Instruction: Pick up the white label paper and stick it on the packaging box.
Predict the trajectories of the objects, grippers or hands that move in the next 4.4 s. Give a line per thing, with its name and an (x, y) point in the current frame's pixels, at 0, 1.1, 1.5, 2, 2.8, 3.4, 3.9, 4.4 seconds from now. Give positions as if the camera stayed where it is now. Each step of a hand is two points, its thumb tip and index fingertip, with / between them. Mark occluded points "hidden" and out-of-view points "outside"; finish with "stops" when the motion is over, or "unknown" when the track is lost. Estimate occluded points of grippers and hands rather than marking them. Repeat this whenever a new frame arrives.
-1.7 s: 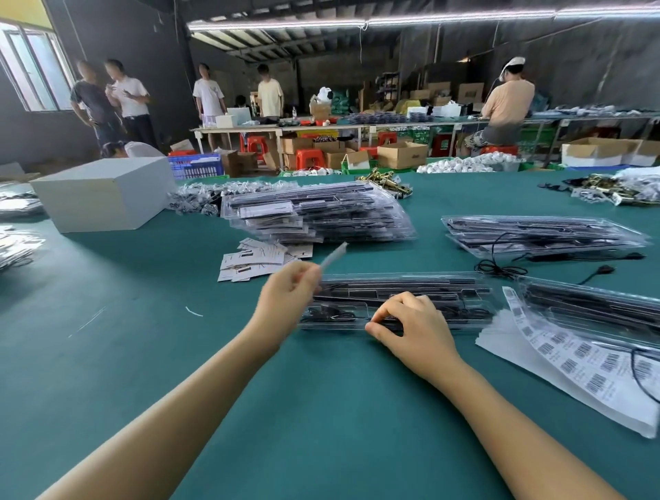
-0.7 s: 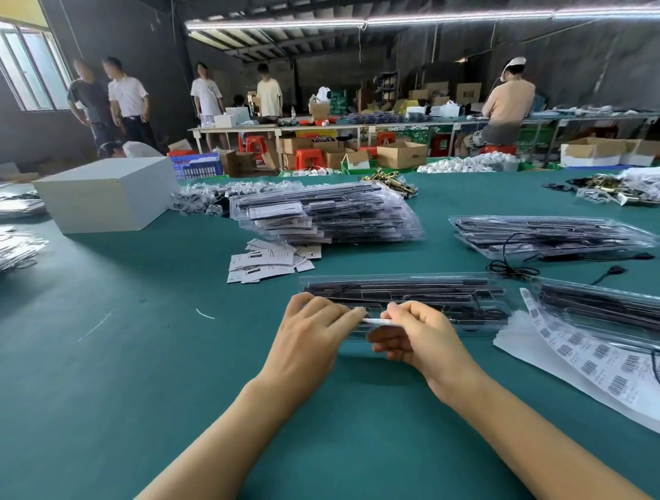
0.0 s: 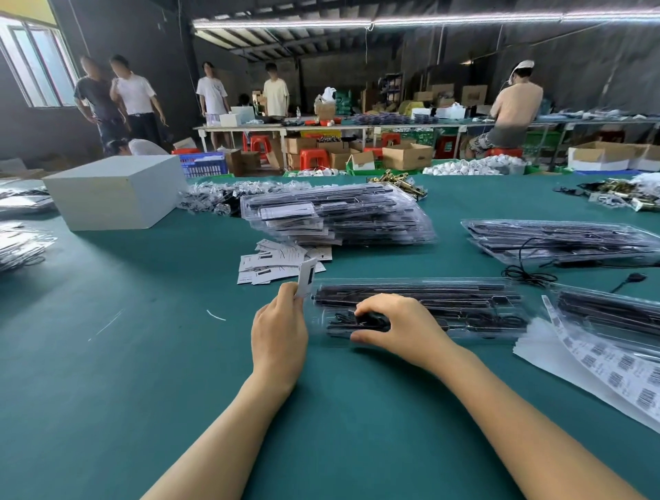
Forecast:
white label card: (306, 278) (350, 312) (353, 325) (348, 321) (349, 321) (361, 320) (359, 314) (357, 316)
left hand: (294, 294)/(295, 297) (322, 310)/(335, 310) (318, 356)/(335, 355) (304, 383)/(327, 372) (404, 360)/(371, 314) (404, 359)/(372, 320) (405, 363)/(370, 317) (354, 339)/(326, 320)
right hand: (351, 335)/(354, 312) (359, 298)/(361, 300) (352, 303)/(364, 309) (352, 303)/(366, 310) (350, 307)/(361, 312) (394, 328)/(382, 311) (394, 329)/(384, 317) (382, 332)/(385, 322)

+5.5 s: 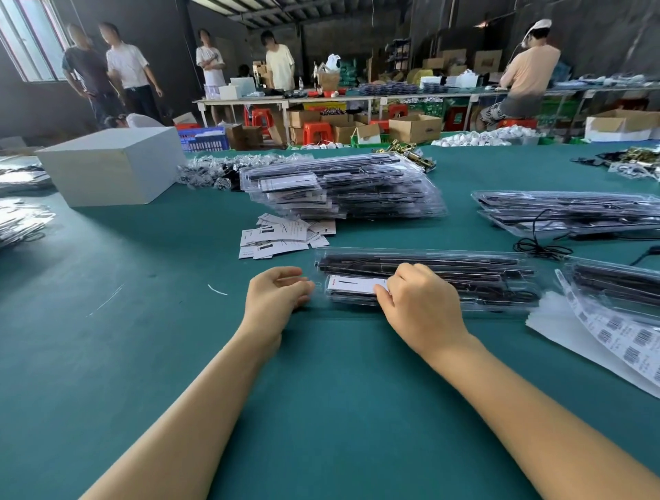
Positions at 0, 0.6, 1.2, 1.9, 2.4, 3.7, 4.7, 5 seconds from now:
white label card: (357, 285) (355, 290) (340, 283) (349, 265) (384, 220) (483, 249) (439, 279) (441, 279)
clear plastic package with coiled cable: (425, 279) (423, 273) (412, 262) (409, 257) (408, 221) (409, 232) (384, 262) (385, 266)
left hand: (310, 286)/(303, 277) (317, 292)/(320, 298) (290, 281)/(296, 282) (300, 264)/(304, 260) (302, 253)/(330, 261) (303, 271)/(297, 235) (283, 259)/(287, 263) (286, 261)/(289, 263)
right hand: (385, 299)/(401, 308) (390, 291)/(403, 302) (429, 274)/(430, 297) (394, 298)/(408, 260) (436, 253)/(442, 235) (423, 278)/(411, 273) (470, 254)/(482, 264) (507, 308)/(532, 277)

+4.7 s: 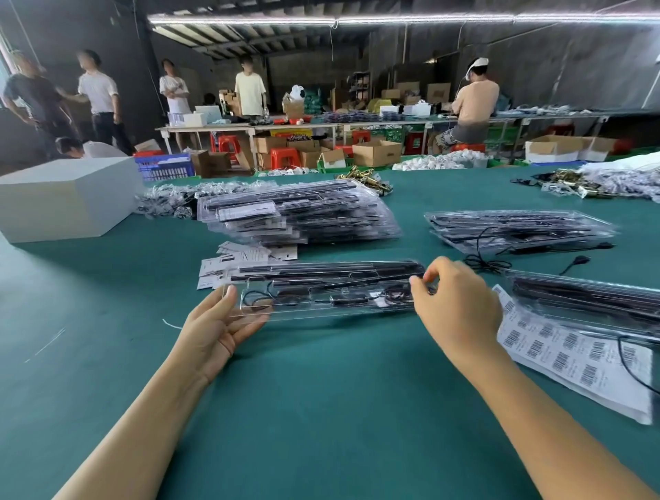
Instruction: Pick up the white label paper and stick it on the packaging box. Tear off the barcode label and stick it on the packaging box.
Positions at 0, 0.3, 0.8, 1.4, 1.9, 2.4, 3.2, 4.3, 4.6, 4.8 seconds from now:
barcode sticker sheet: (567, 353) (567, 353) (554, 362) (437, 320) (400, 312) (388, 321) (345, 324) (331, 327) (337, 318) (336, 322)
small barcode label: hidden hidden hidden hidden (413, 293) (390, 302) (346, 298) (326, 293) (358, 294) (374, 275)
left hand: (239, 289)/(244, 292) (242, 291)/(247, 292) (229, 297)/(229, 325) (325, 308)/(334, 311) (302, 320)/(311, 306) (269, 299)/(276, 295) (330, 318)/(333, 301) (330, 316)/(337, 304) (324, 314)/(331, 299) (294, 307)/(285, 296)
right hand: (416, 274)/(428, 282) (455, 322)/(475, 291) (469, 310)/(456, 301) (349, 310)/(346, 293) (351, 303)/(347, 284) (398, 287)/(392, 286) (363, 298)/(358, 290) (334, 309)/(334, 306) (366, 284)/(364, 287) (385, 271)/(380, 278)

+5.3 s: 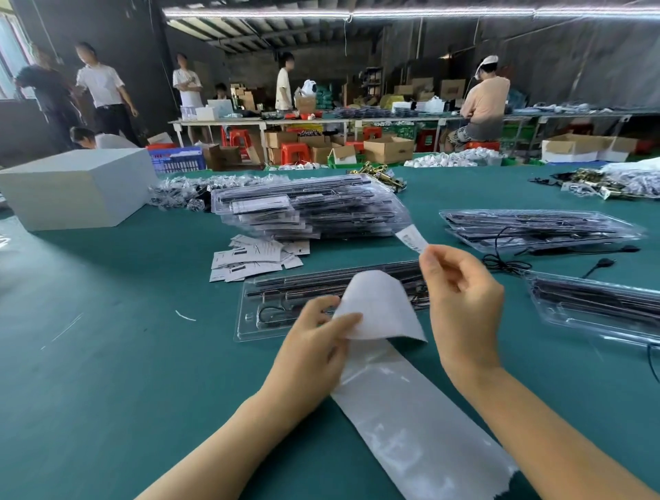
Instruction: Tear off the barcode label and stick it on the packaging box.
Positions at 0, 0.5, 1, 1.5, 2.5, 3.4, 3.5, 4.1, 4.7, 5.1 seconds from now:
clear plastic package with coiled cable: (340, 295) (340, 295) (340, 295) (340, 295) (340, 295) (340, 295) (340, 295) (340, 295) (345, 295) (362, 293)
barcode sticker sheet: (390, 376) (401, 403) (418, 402) (560, 341) (533, 328) stops
small barcode label: (412, 240) (371, 257) (351, 254) (491, 249) (351, 315) (365, 309) (359, 311) (343, 329) (390, 290) (338, 284)
left hand: (335, 339)/(356, 316) (350, 341)/(370, 338) (346, 325)/(346, 320) (338, 323)/(345, 327) (335, 308)/(338, 317) (350, 313)/(344, 299) (364, 317)/(352, 306) (334, 320)/(345, 320) (239, 309)/(240, 294) (278, 306)/(279, 306)
right hand: (427, 252)/(427, 249) (348, 319)/(367, 268) (386, 318)/(362, 265) (478, 316)/(499, 262) (359, 310)/(358, 298) (362, 301)/(364, 294) (360, 303)/(367, 296) (348, 315)/(362, 294) (402, 288)/(407, 281) (343, 274)/(349, 268)

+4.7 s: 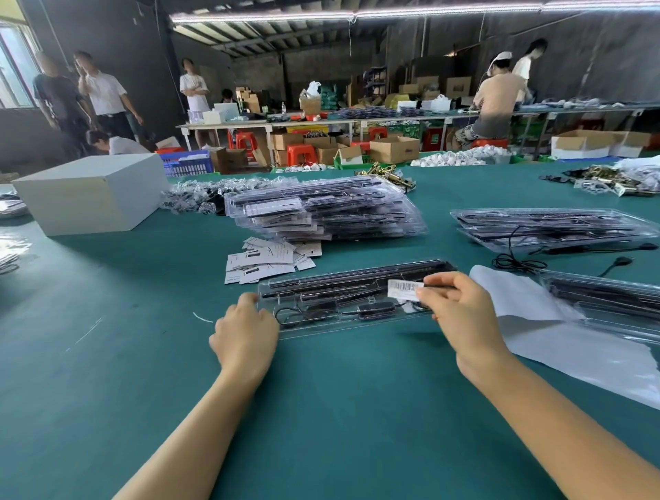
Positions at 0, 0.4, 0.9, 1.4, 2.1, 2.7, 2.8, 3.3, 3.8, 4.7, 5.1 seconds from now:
white label card: hidden hidden hidden hidden hidden hidden hidden hidden hidden (370, 265) (337, 289)
clear plastic package with coiled cable: (359, 296) (376, 294) (380, 292) (380, 292) (380, 292) (380, 292) (380, 292) (380, 292) (378, 294) (461, 188) (389, 260)
small barcode label: (405, 291) (353, 285) (320, 293) (323, 298) (325, 307) (327, 308) (328, 308) (330, 308) (327, 306) hidden hidden
left hand: (256, 310)/(256, 296) (293, 308)/(295, 308) (306, 291)/(307, 300) (308, 296)/(306, 303) (310, 302)/(307, 317) (334, 320)/(324, 290) (338, 325)/(323, 289) (336, 316)/(299, 293) (289, 299)/(290, 295) (306, 282)/(321, 284) (303, 291)/(302, 300)
right hand: (417, 289)/(422, 281) (358, 276)/(364, 270) (330, 285)/(331, 283) (334, 287)/(339, 287) (338, 294)/(339, 300) (325, 289)/(356, 274) (324, 288)/(358, 271) (361, 285)/(369, 276) (341, 321)/(354, 284) (484, 183)/(480, 175) (463, 245)/(434, 261)

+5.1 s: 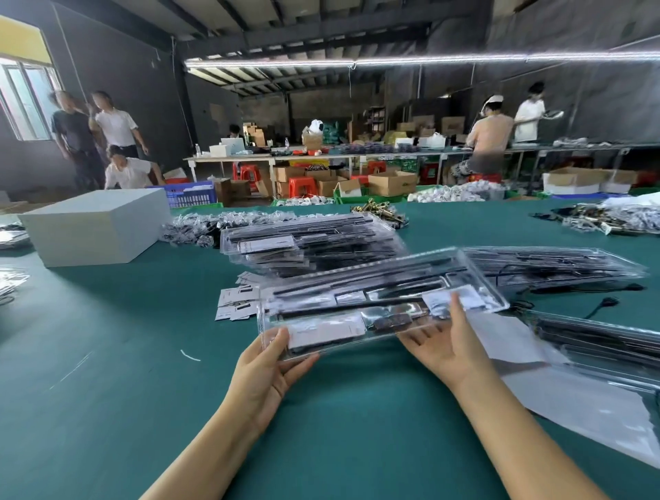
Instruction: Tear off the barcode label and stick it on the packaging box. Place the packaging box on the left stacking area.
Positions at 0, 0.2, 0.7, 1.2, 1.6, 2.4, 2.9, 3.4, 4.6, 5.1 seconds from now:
white label card: (324, 329) (314, 324) (258, 222) (262, 232) stops
clear plastic package with coiled cable: (376, 300) (366, 305) (280, 213) (303, 224) stops
barcode sticker sheet: (567, 392) (567, 392) (567, 392) (567, 392) (567, 392) (567, 392) (567, 392) (567, 392) (526, 341) (529, 317)
clear plastic package with loose cable: (598, 345) (598, 345) (598, 345) (598, 345) (598, 345) outside outside (534, 310) (350, 280) (366, 283)
left hand: (289, 331)/(288, 340) (272, 321)/(278, 329) (230, 233)/(224, 229) (226, 237)/(209, 254) (319, 325)/(321, 318) (328, 342)/(334, 336) (327, 342)/(334, 335) (333, 312)/(343, 322) (265, 338)/(285, 299) (278, 337)/(295, 302)
right hand: (447, 287)/(421, 301) (487, 306)/(426, 306) (427, 312)/(409, 311) (424, 311)/(411, 312) (423, 313)/(412, 314) (524, 365)/(525, 321) (565, 334)/(554, 331) (444, 256)/(419, 249) (433, 334)/(460, 313) (455, 300)/(467, 309)

